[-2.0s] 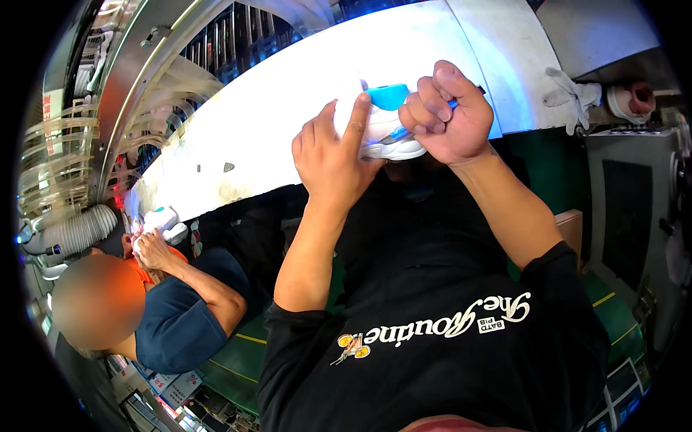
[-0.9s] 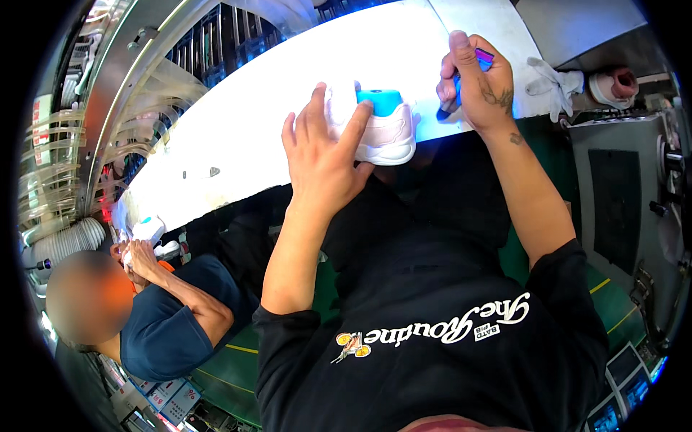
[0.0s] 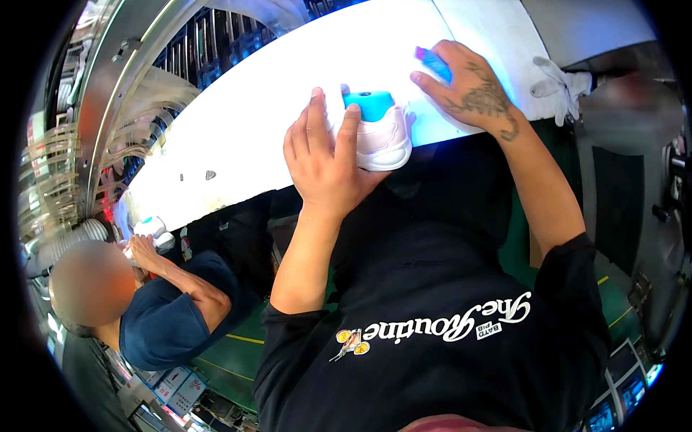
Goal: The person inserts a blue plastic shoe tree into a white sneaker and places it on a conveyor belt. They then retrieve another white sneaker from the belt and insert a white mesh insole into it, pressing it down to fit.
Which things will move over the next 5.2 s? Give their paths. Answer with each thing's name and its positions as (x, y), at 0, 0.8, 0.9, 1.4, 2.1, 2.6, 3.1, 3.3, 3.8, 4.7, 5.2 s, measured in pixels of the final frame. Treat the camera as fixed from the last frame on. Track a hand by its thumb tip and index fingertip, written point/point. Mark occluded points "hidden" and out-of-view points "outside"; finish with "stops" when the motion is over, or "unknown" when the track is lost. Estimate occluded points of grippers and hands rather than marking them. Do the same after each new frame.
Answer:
white sneaker with blue shoe tree: (373, 130) (347, 136) (345, 135) (360, 142) (339, 166) (290, 190) (302, 123) (299, 113) (344, 132) outside hidden
blue pen-like tool with pink end: (437, 65) (434, 85) stops
left hand: (386, 152)/(356, 105) (346, 167)/(304, 127) (347, 162)/(304, 128) (369, 171)/(316, 106) (330, 211)/(322, 110) (281, 191)/(269, 160) (289, 145)/(262, 129) (281, 143)/(261, 128) (350, 160)/(314, 132) (326, 136)/(306, 122) (319, 128)/(301, 119)
right hand: (415, 79)/(430, 52) (365, 157)/(363, 90) (364, 155)/(361, 89) (367, 163)/(369, 72) (347, 209)/(325, 103) (308, 218)/(297, 123) (437, 81)/(451, 55) (436, 79)/(448, 57) (356, 179)/(363, 112) (545, 45)/(518, 28) unknown

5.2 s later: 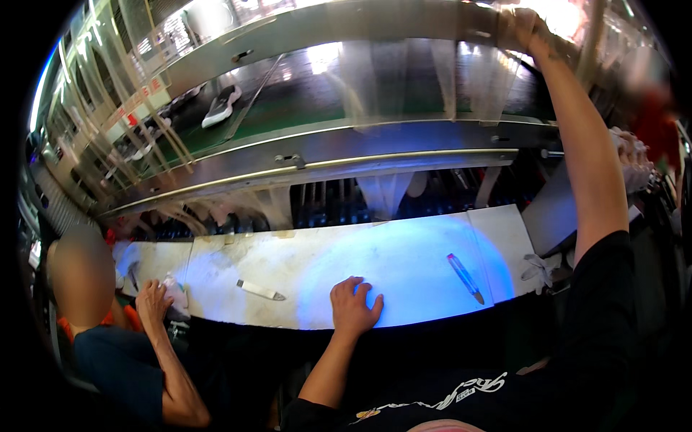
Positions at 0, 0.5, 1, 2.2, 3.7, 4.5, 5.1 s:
left hand: (379, 297)/(368, 288) (373, 298)/(364, 292) (421, 193)/(404, 172) (262, 145)/(248, 135) (207, 139)/(208, 132) stops
right hand: (499, 23)/(507, 18) (476, 130)/(487, 110) (466, 132)/(481, 109) (475, 129)/(489, 107) stops

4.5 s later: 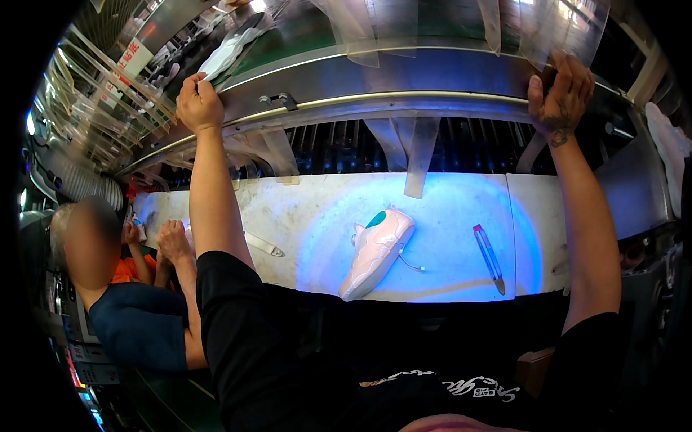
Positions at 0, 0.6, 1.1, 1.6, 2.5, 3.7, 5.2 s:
white shoe sole: (228, 53) (236, 47) (237, 49) (237, 48) (241, 48) (243, 50) (263, 41)
left hand: (201, 82)/(203, 74) (204, 82)/(205, 76) (204, 80)/(204, 76) (202, 82)/(203, 79) (212, 79)/(211, 77) (208, 77)/(208, 78) (212, 58)/(213, 69)
right hand: (535, 75)/(554, 50) (536, 77)/(556, 50) (539, 77)/(560, 52) (537, 76)/(556, 50) (547, 79)/(564, 53) (553, 80)/(567, 56) (542, 75)/(561, 50)

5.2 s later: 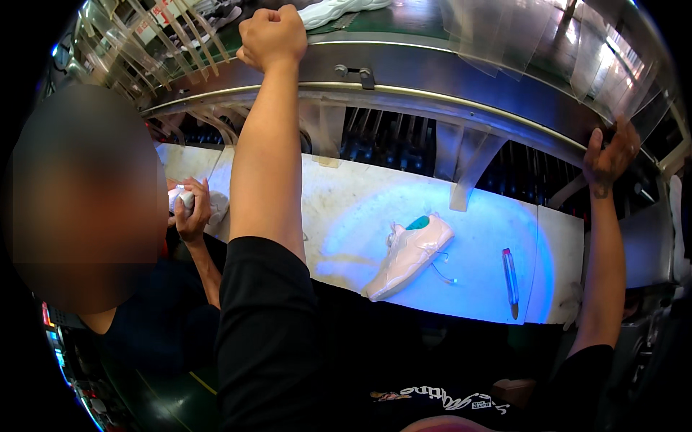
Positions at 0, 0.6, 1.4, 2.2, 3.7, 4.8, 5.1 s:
white shoe sole: (341, 10) (346, 6) (346, 9) (348, 10) (357, 11) (340, 9) (338, 15)

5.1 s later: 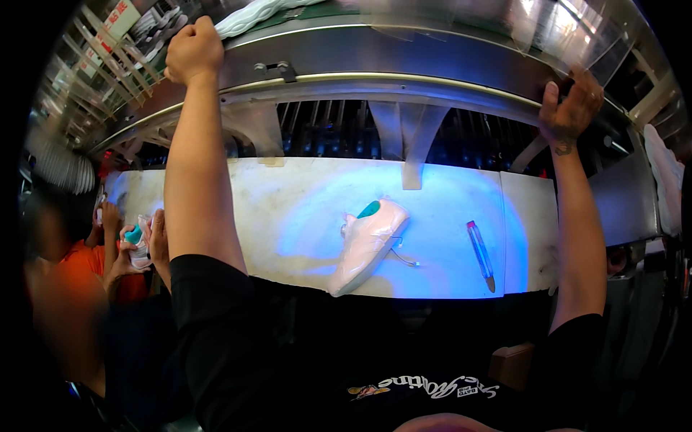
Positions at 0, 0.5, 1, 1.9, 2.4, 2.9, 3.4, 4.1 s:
white shoe sole: (259, 13) (250, 20) (245, 21) hidden hidden (264, 9) (243, 23) (252, 21)
left hand: (201, 21)/(203, 32) (202, 20)/(202, 32) (198, 22)/(199, 36) (197, 14)/(197, 28) (200, 9)/(202, 23) (194, 22)/(191, 31) (184, 32)/(183, 40) (191, 30)/(187, 39)

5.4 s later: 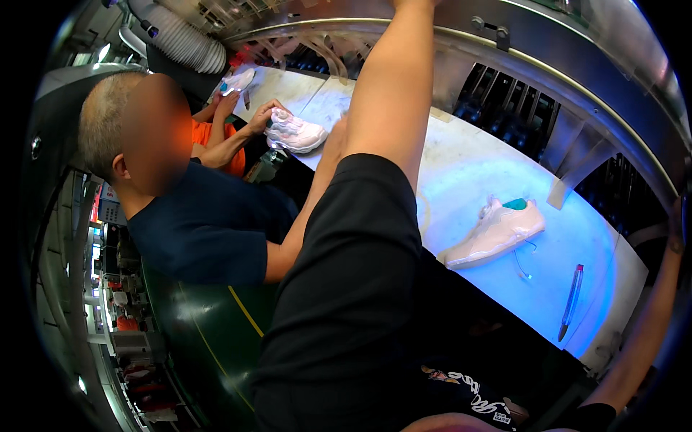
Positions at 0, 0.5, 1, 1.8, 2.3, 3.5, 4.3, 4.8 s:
white shoe upper on teal last: (495, 233) (495, 233) (495, 233) (495, 233) (495, 233) (492, 255) (494, 257) (501, 276)
white shoe sole: hidden hidden outside outside (464, 26) (533, 288) stops
left hand: outside outside outside outside (430, 80)/(397, 98) (462, 298)/(477, 247) (472, 305)/(487, 250) (505, 271)/(504, 263)

